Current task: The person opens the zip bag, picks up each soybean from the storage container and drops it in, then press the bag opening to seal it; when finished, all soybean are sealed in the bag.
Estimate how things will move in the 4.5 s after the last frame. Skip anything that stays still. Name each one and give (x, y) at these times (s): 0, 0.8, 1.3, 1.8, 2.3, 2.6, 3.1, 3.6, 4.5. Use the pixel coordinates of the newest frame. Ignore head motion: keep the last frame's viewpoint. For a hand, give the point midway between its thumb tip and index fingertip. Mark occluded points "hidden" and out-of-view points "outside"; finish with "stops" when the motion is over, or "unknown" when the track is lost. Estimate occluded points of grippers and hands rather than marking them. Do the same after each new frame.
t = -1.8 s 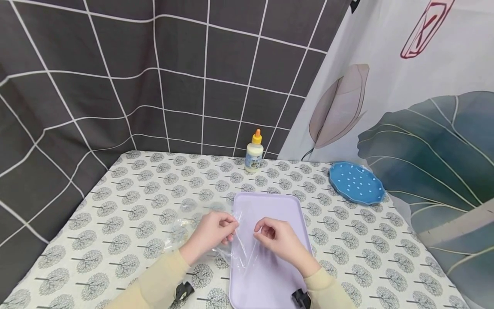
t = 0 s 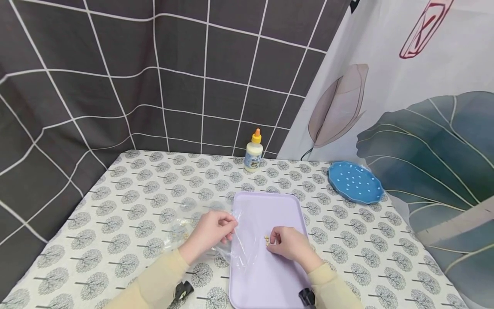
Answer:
small pale soybean: (268, 245) (266, 233) (256, 234) (253, 235) hidden hidden hidden hidden hidden
right hand: (273, 248) (268, 236) (258, 237) (256, 237) (264, 233) (268, 237) (272, 242) stops

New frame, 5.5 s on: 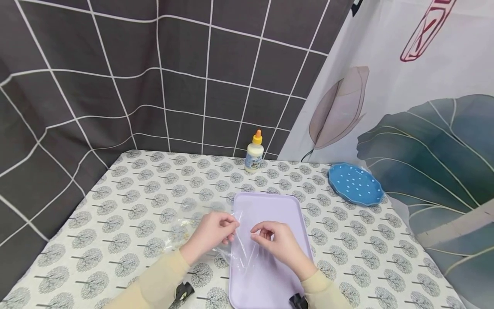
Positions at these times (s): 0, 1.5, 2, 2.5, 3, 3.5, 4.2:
small pale soybean: hidden (267, 242) (267, 242) (268, 241) (270, 236) (261, 230) (255, 233)
right hand: (255, 237) (273, 235) (271, 241) (272, 241) (273, 237) (264, 234) (258, 236)

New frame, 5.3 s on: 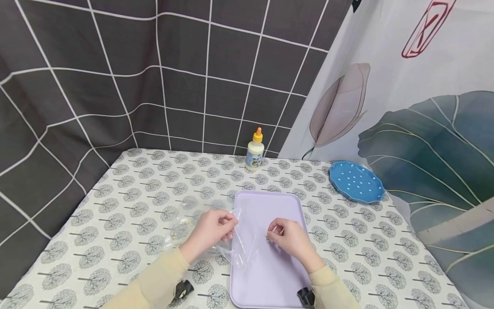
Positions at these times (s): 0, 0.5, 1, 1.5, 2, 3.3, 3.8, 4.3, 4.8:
small pale soybean: (267, 239) (267, 239) (267, 239) (270, 236) (262, 227) (260, 228) hidden hidden hidden

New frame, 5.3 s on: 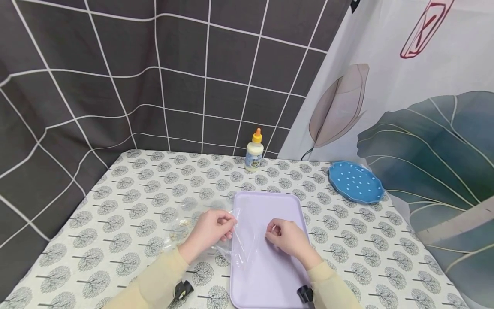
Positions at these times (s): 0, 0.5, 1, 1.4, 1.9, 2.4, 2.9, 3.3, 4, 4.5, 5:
small pale soybean: (267, 234) (260, 228) (252, 231) (256, 230) hidden hidden hidden hidden hidden hidden hidden
right hand: (270, 236) (262, 232) (255, 235) (259, 233) (264, 232) (267, 232) (269, 236) (269, 237) (269, 239) (271, 241) (270, 235)

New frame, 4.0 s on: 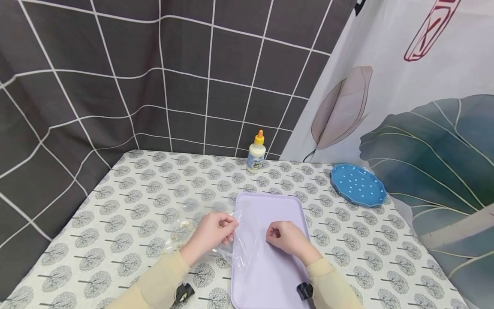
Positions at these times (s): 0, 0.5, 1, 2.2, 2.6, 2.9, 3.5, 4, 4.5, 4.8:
clear plastic zip bag: (208, 233) (208, 234) (208, 235) (208, 234) (208, 235) (208, 235) (209, 236) (210, 238) (216, 251) (222, 256)
small pale soybean: (267, 239) hidden hidden (271, 240) (270, 238) (266, 230) (255, 233) hidden hidden hidden
left hand: (240, 226) (240, 226) (240, 227) (240, 227) (240, 227) (240, 227) (240, 228) (243, 230) (242, 240) (240, 238)
right hand: (271, 241) (272, 244) (271, 237) (274, 243) (274, 240) (269, 234) (258, 235) (265, 223) (260, 213) (261, 221)

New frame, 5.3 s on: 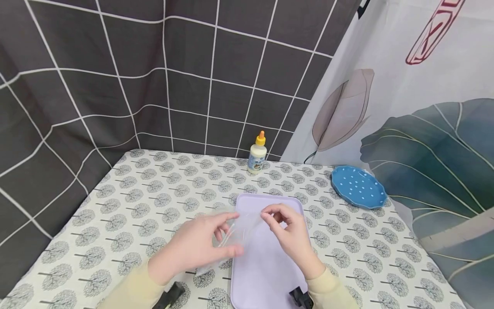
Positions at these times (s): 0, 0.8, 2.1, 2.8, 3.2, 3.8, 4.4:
clear plastic zip bag: (228, 238) (228, 225) (239, 250) (246, 263) (257, 275) (259, 279) (253, 283)
left hand: (244, 232) (237, 213) (248, 246) (253, 257) (260, 264) (253, 264) (239, 261)
right hand: (266, 217) (257, 220) (257, 249) (261, 265) (269, 273) (284, 276) (295, 275)

